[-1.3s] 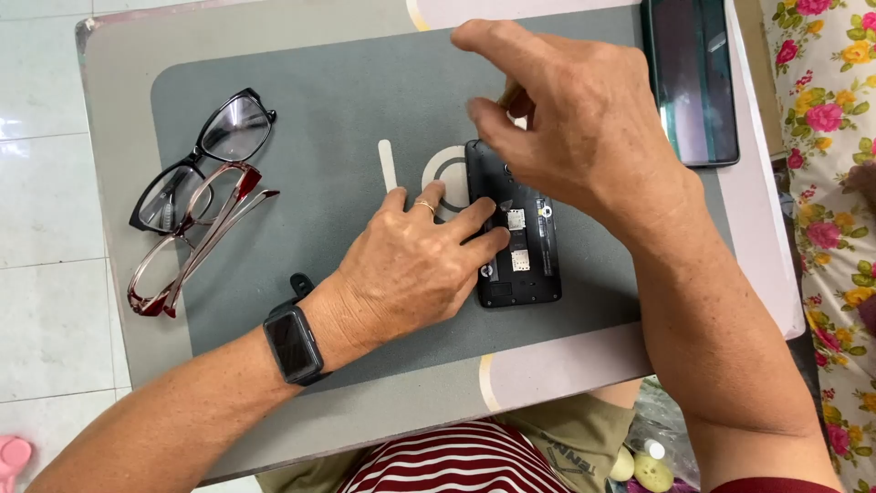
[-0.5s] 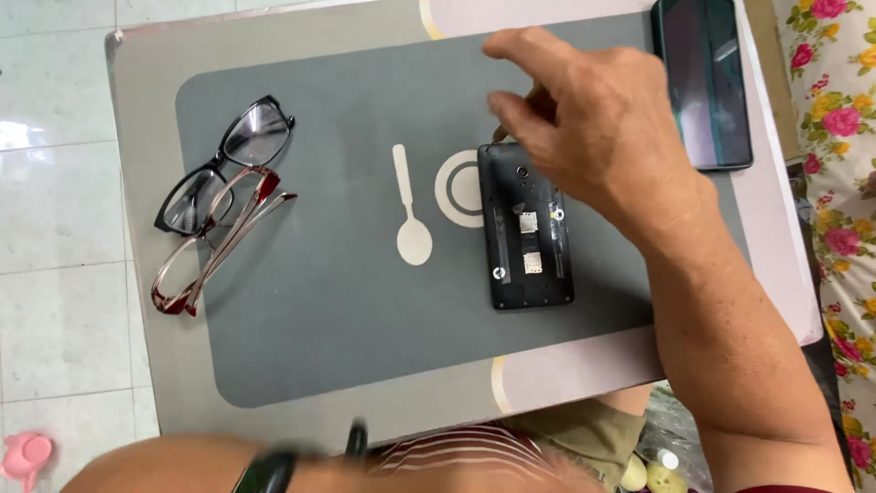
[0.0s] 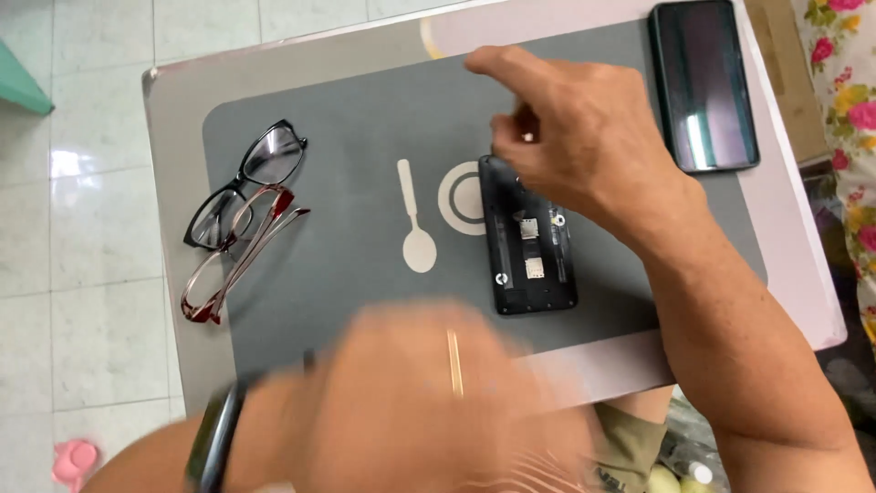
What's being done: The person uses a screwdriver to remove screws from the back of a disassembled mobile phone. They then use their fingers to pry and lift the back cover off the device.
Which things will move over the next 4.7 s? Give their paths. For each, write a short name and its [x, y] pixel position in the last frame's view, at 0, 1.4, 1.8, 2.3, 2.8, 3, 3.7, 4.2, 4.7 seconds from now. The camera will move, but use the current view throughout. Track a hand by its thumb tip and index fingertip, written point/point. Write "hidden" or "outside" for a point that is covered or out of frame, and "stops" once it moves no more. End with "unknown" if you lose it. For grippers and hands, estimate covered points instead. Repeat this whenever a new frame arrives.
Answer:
small brown-handled screwdriver: [521, 120] [525, 99] [521, 83] [534, 71] [571, 62] [574, 58] [622, 102] [603, 113] [596, 116]
tiny black screw: hidden [483, 140] [472, 119] stops
left hand: [522, 422]/[491, 413] [453, 216]/[474, 211] [450, 138]/[459, 119] [479, 114]/[479, 116] [444, 83]/[456, 73] [430, 74]/[447, 61] [489, 178]/[452, 148] [495, 190]/[454, 142] [504, 184]/[470, 125]
right hand: [525, 117]/[472, 65] [522, 95]/[480, 59] [527, 68]/[509, 21] [530, 61]/[522, 13] [573, 63]/[547, 3] [575, 61]/[557, 3] [641, 57]/[622, 28] [612, 72]/[593, 50] [594, 91]/[567, 63]

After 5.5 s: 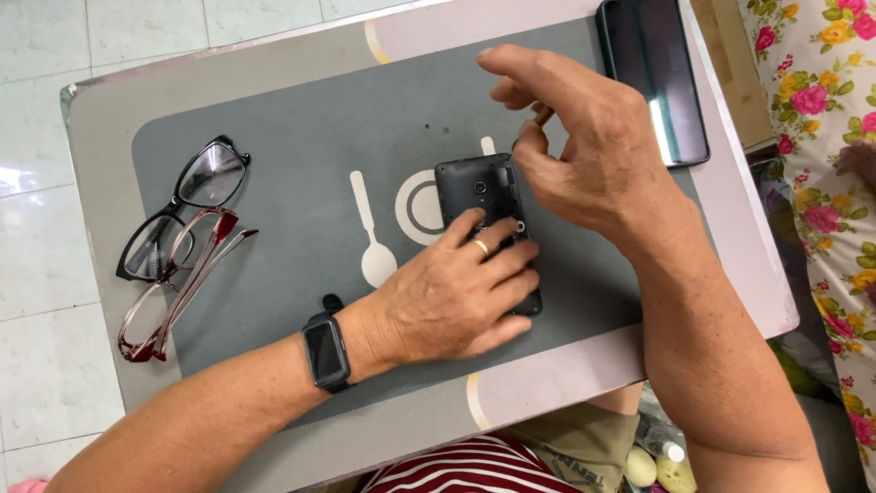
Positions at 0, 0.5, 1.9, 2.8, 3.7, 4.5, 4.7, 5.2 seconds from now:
right hand: [551, 130]/[489, 64] [512, 94]/[477, 61] [551, 129]/[486, 67] [513, 97]/[506, 64] [543, 136]/[479, 83] [523, 131]/[486, 78] [519, 111]/[516, 72] [529, 117]/[494, 67]

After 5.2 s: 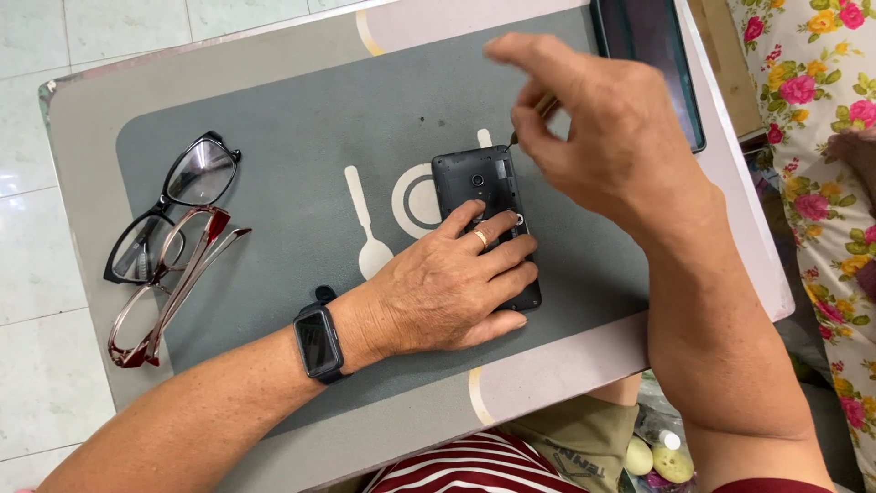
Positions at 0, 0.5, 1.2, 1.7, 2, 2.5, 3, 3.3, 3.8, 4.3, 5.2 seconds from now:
left hand: [527, 317]/[524, 271] [526, 316]/[525, 270] [525, 317]/[525, 271] [525, 317]/[526, 269] [525, 316]/[525, 270] [526, 317]/[527, 271] [525, 315]/[526, 272] [525, 314]/[530, 272] [524, 329]/[547, 262] [523, 328]/[544, 264] [526, 323]/[542, 283]
right hand: [529, 105]/[493, 54] [545, 126]/[478, 70] [534, 117]/[479, 61] [507, 101]/[509, 57] [535, 109]/[495, 54] [519, 86]/[512, 62] [539, 111]/[529, 42] [542, 97]/[514, 59] [533, 107]/[489, 65] [516, 96]/[511, 59] [516, 113]/[483, 80]

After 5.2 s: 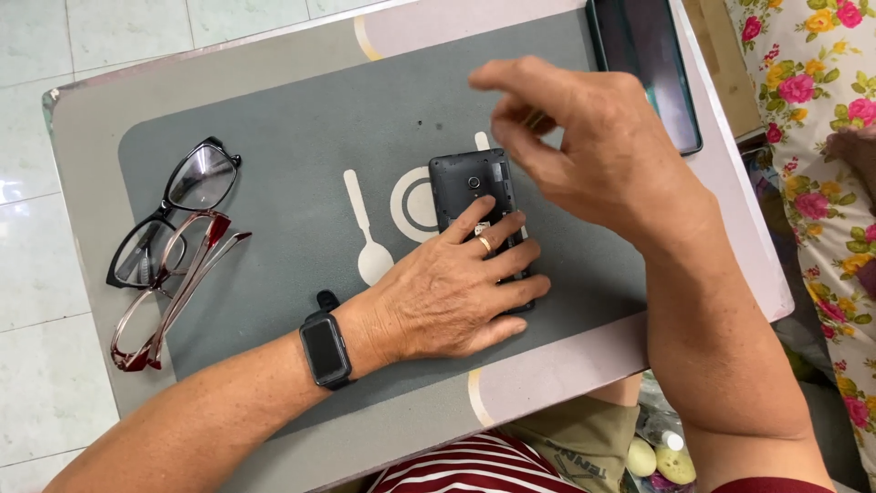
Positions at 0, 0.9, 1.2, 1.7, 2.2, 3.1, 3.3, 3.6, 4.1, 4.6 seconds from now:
small brown-handled screwdriver: [534, 118] [516, 114] [510, 105] [510, 107] [515, 106] [517, 109] [514, 111] [514, 120] [512, 112] [515, 112]
left hand: [524, 324]/[540, 284] [527, 319]/[532, 265] [525, 322]/[530, 267] [510, 337]/[520, 274] [515, 330]/[527, 272] stops
right hand: [511, 116]/[478, 84] [498, 108]/[471, 72] [511, 111]/[453, 65] [502, 101]/[463, 65] [509, 106]/[462, 71] [489, 99]/[478, 68] [509, 106]/[467, 68] [505, 104]/[466, 80] [515, 106]/[462, 69] [490, 98]/[477, 72]

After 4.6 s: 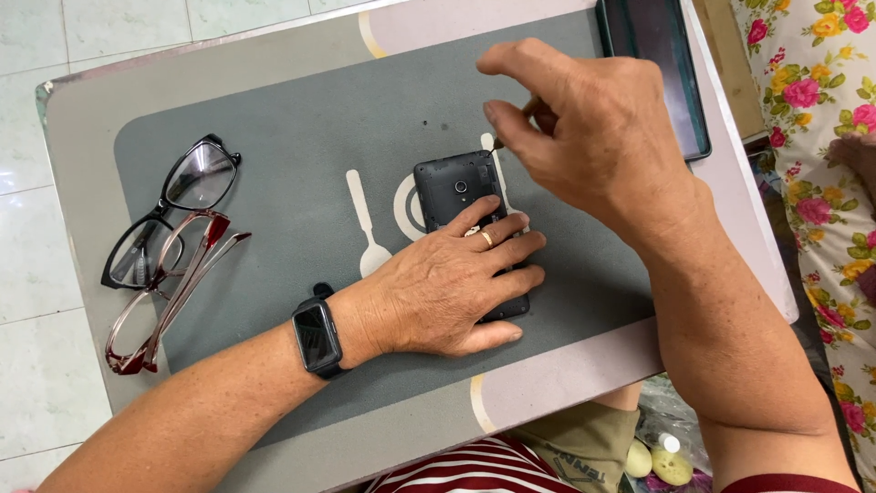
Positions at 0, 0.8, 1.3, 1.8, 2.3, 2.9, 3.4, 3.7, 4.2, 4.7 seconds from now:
small brown-handled screwdriver: [526, 112] [526, 110] [525, 109] [536, 103] [537, 67] [544, 69] [563, 57] [566, 70] [562, 69] [545, 99]
tiny black screw: hidden hidden hidden [484, 149] [480, 100] hidden hidden hidden [471, 109] [471, 109]
left hand: [518, 334]/[535, 276] [516, 334]/[535, 276] [519, 332]/[536, 276] [518, 333]/[535, 277] [513, 270]/[515, 236] [468, 119]/[470, 89] [472, 110]/[477, 109] [471, 114]/[468, 106] [380, 159]/[387, 171] [406, 177]/[407, 169]
right hand: [499, 98]/[487, 71] [514, 97]/[485, 66] [530, 113]/[480, 63] [540, 97]/[495, 46] [560, 51]/outside [554, 55]/outside [577, 41]/outside [565, 47]/[548, 4] [564, 68]/[538, 6] [527, 73]/[511, 28]

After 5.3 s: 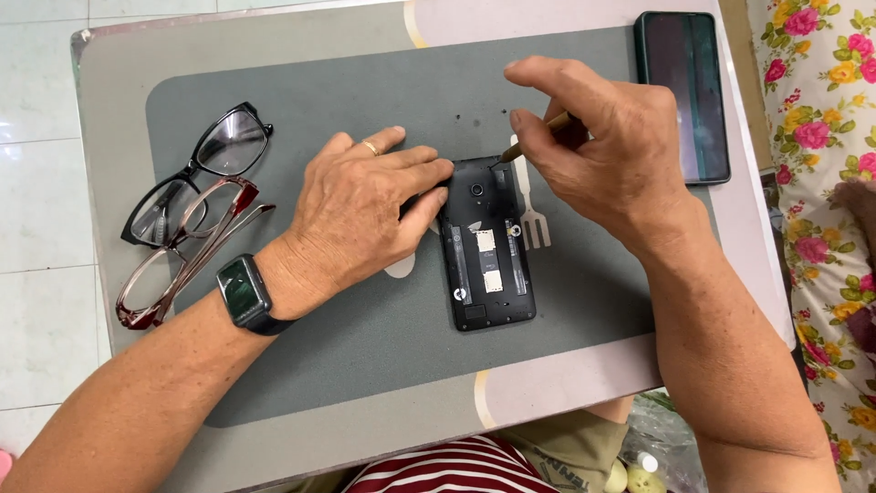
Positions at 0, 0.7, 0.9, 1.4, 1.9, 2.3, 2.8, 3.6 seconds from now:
small brown-handled screwdriver: [545, 130] [539, 130] [528, 136] [534, 126] [537, 128] [532, 125] [536, 127] [514, 115]
left hand: [438, 188]/[446, 172] [450, 211]/[430, 165] stops
right hand: [524, 108]/[513, 76] [524, 116]/[494, 79] [527, 131]/[479, 92] [511, 112]/[498, 66] [516, 113]/[500, 74] [519, 113]/[487, 66] [504, 114]/[505, 67] [500, 90]/[477, 70]

